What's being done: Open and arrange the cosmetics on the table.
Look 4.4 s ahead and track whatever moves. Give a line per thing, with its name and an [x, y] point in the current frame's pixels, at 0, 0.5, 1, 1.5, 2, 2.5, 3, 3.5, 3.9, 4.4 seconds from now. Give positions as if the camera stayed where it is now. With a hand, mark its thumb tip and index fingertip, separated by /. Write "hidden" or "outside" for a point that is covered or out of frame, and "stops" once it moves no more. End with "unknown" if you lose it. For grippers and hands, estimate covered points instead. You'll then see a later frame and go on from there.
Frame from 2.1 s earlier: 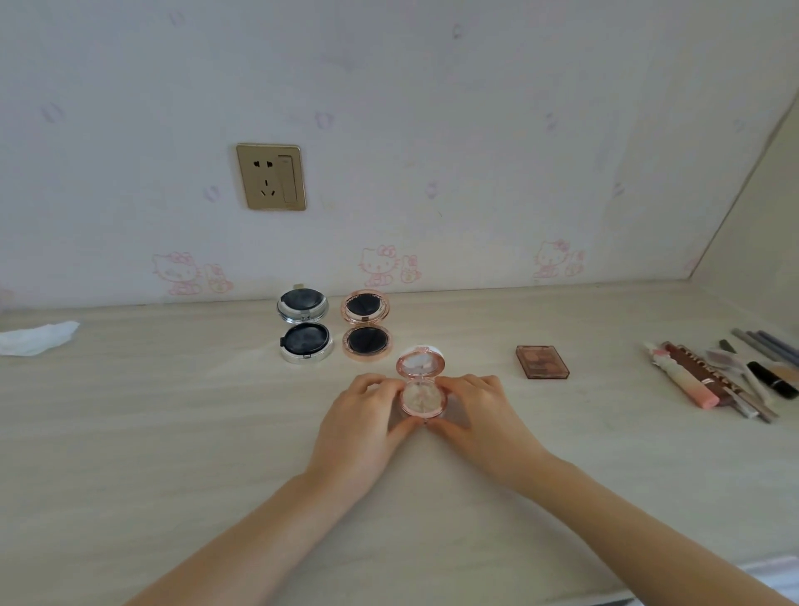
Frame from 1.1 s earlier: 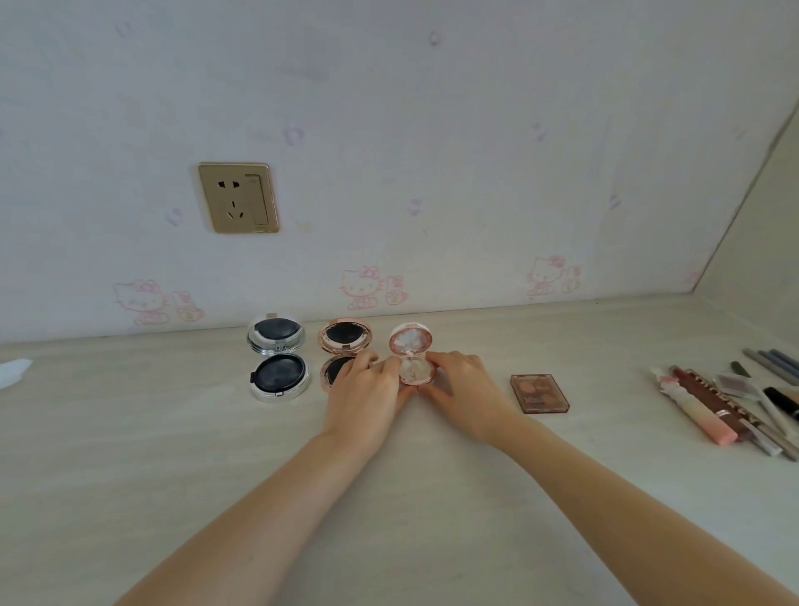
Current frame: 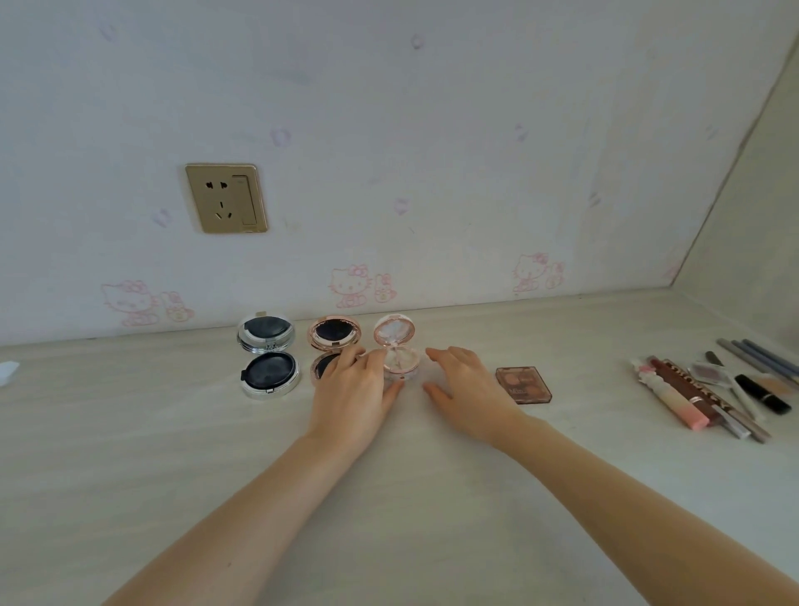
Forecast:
brown four-pan eyeshadow palette: [524, 385] [518, 385] [519, 385] [515, 384] [458, 383] [346, 416] [306, 450] [300, 460] [303, 456] [297, 444]
left hand: [401, 377]/[384, 353] [491, 416]/[480, 379] [536, 405]/[499, 350] [526, 400]/[502, 355] [429, 380]/[444, 368] [320, 402]/[356, 402] [278, 450]/[314, 445] [272, 452]/[314, 453] [271, 448]/[322, 447] [264, 439]/[307, 442]
right hand: [426, 380]/[429, 345] [532, 395]/[517, 354] [545, 398]/[526, 357] [538, 397]/[519, 364] [475, 399]/[456, 360] [359, 444]/[338, 394] [284, 494]/[279, 416] [312, 437]/[290, 422] [332, 398]/[310, 396] [319, 399]/[303, 398]

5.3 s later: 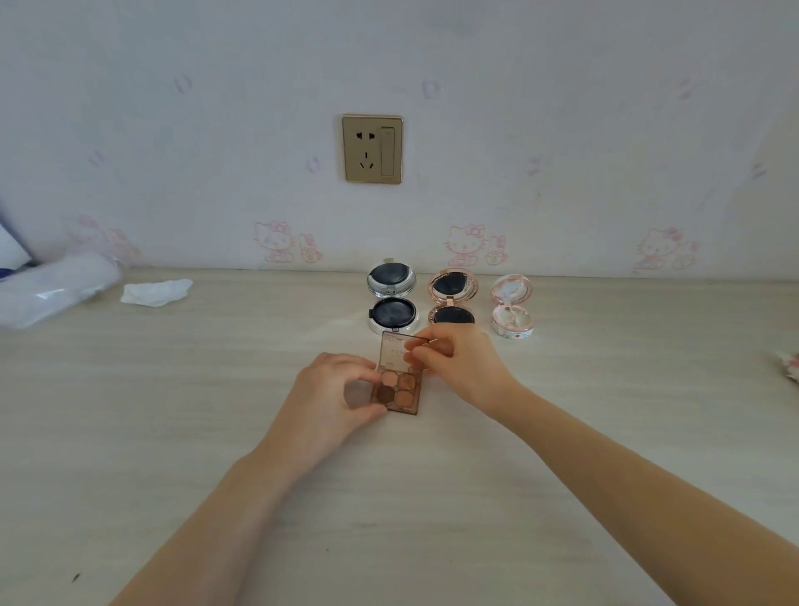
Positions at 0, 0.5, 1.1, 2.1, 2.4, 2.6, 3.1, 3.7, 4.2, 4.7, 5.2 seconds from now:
brown four-pan eyeshadow palette: [398, 386] [396, 387] [390, 365] [393, 359] [388, 354] stops
mauve eyeshadow in clear square case: outside outside outside outside outside outside outside outside outside outside [766, 342]
left hand: [385, 411]/[388, 379] [384, 413]/[380, 389] [372, 380]/[379, 360] [381, 384]/[390, 358] [466, 418]/[477, 403] [566, 409]/[573, 397] [795, 403]/outside outside outside outside [747, 333]/[748, 339]
right hand: [418, 351]/[410, 350] [420, 361]/[408, 350] [414, 337]/[403, 332] [436, 347]/[431, 322] [516, 382]/[509, 345] [617, 397]/[609, 359] outside outside outside outside [780, 357]/[782, 320]

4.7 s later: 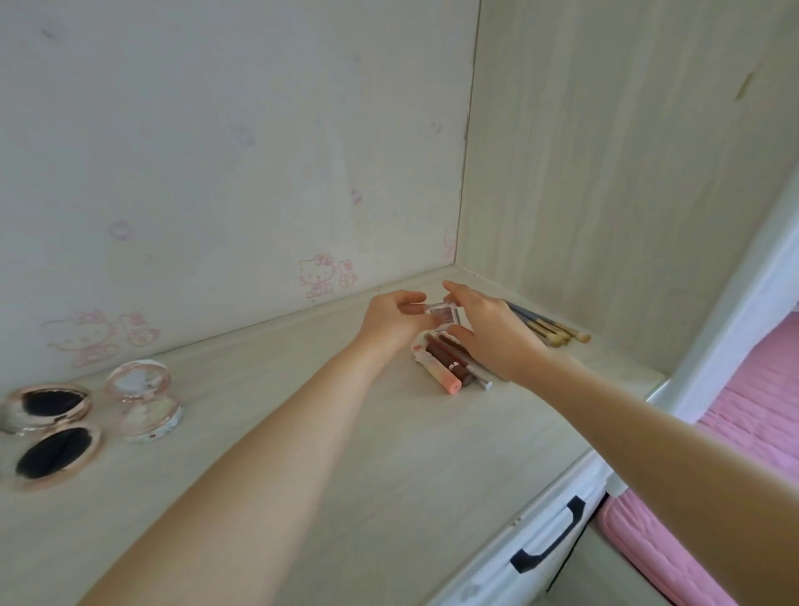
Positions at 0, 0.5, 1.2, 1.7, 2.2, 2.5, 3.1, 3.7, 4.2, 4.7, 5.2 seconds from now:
mauve eyeshadow in clear square case: [442, 315] [325, 368] [75, 529] [30, 566] [22, 568] [33, 564] [50, 557] [60, 567] [58, 549] [62, 535] [70, 519]
left hand: [444, 317]/[425, 296] [301, 369]/[314, 370] [18, 541]/[80, 517] outside/[31, 546] outside/[20, 550] outside/[23, 553] outside outside outside outside outside
right hand: [449, 322]/[444, 277] [326, 384]/[324, 346] [72, 559]/[59, 518] outside [14, 576]/[1, 557] [44, 501]/[10, 514] [56, 492]/[21, 508] [51, 517]/[25, 536] [39, 502]/[19, 514] [46, 488]/[23, 501] [51, 478]/[29, 490]

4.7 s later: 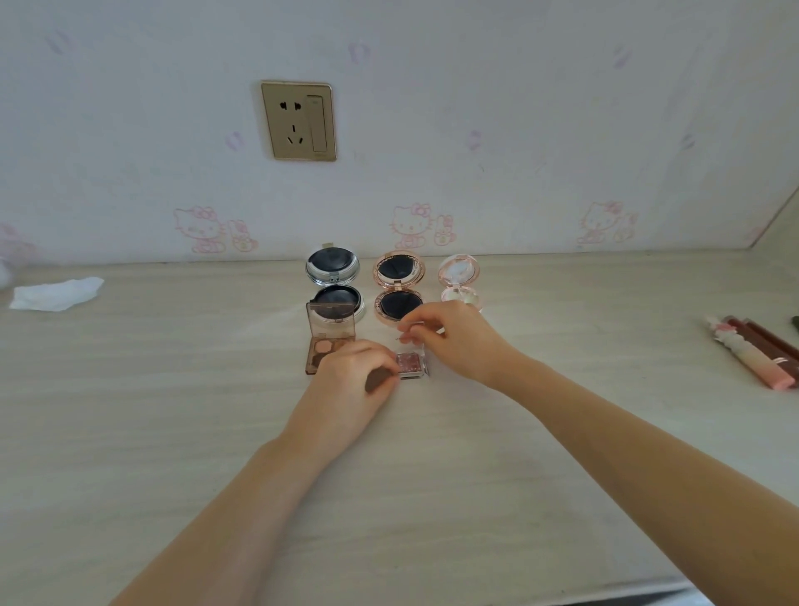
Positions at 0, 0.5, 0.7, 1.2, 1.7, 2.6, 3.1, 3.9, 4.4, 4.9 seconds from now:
orange eyeshadow in clear square case: outside outside outside outside outside outside outside outside [783, 323] [595, 337]
left hand: [392, 384]/[399, 379] [391, 374]/[393, 372] [390, 367]/[391, 369] [400, 374]/[408, 367] [586, 387]/[595, 367] outside outside outside [783, 331]/[752, 314] [580, 329]/[592, 334]
right hand: [417, 326]/[402, 329] [418, 320]/[401, 323] [415, 316]/[399, 313] [469, 317]/[455, 300] [646, 371]/[630, 341] outside outside outside [767, 334]/[782, 288] [589, 353]/[587, 314]

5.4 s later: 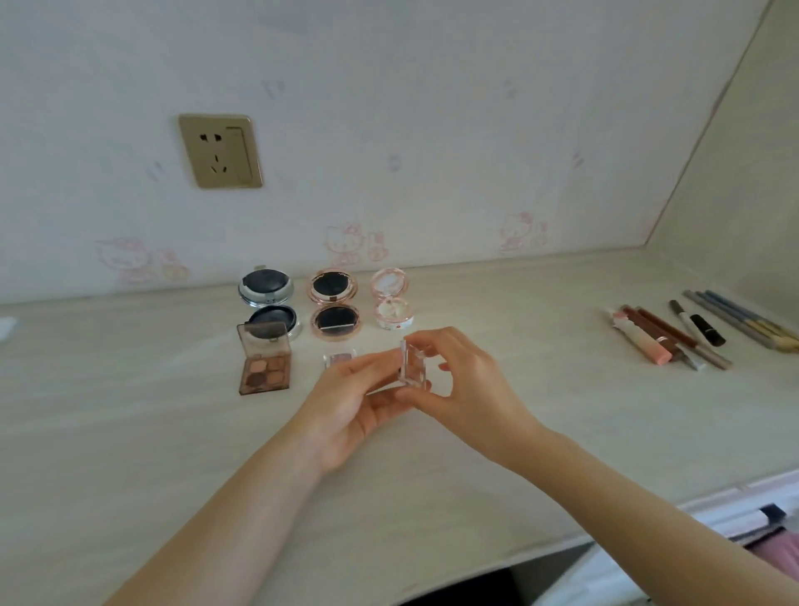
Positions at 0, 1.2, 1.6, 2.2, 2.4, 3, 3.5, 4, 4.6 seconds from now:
orange eyeshadow in clear square case: [413, 365] [409, 367] [416, 374] [418, 363] [420, 362] [414, 384] [416, 383] [405, 357] [402, 357]
left hand: [403, 353]/[420, 359] [413, 381]/[407, 340] [420, 400]/[417, 351] [407, 362]/[409, 352] [405, 374]/[407, 356] [402, 396]/[402, 399] [404, 389]/[405, 395] [385, 378]/[390, 378] [384, 378]/[387, 376]
right hand: [399, 387]/[403, 341] [420, 363]/[415, 344] [411, 359]/[412, 366] [417, 363]/[414, 353] [427, 346]/[413, 341] [411, 349]/[403, 356] [432, 359]/[421, 353] [419, 334]/[411, 333] [425, 331]/[412, 323]

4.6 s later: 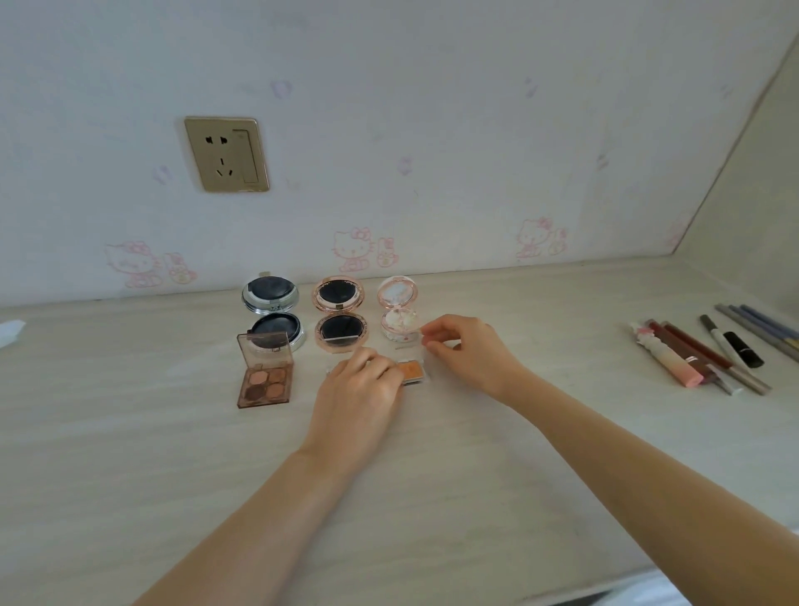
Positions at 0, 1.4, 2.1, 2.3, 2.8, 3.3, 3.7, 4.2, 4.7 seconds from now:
brown lipstick tube with gold ring: [684, 356] [684, 356] [700, 342] [715, 317] [624, 314] [464, 396] [375, 432] [344, 422] [346, 430]
left hand: [390, 393]/[393, 392] [681, 335]/[670, 338] [694, 324]/[671, 321] [727, 305]/[706, 289] [636, 309]/[618, 304] [474, 410]/[472, 392] [373, 451]/[370, 434] [337, 422]/[325, 401] [345, 450]/[335, 427]
right hand: [434, 344]/[421, 335] [746, 376]/[732, 366] [722, 370]/[721, 354] [726, 351]/[724, 337] [655, 353]/[654, 346] [490, 401]/[483, 387] [408, 430]/[401, 418] [361, 418]/[353, 422] [362, 429]/[350, 409]

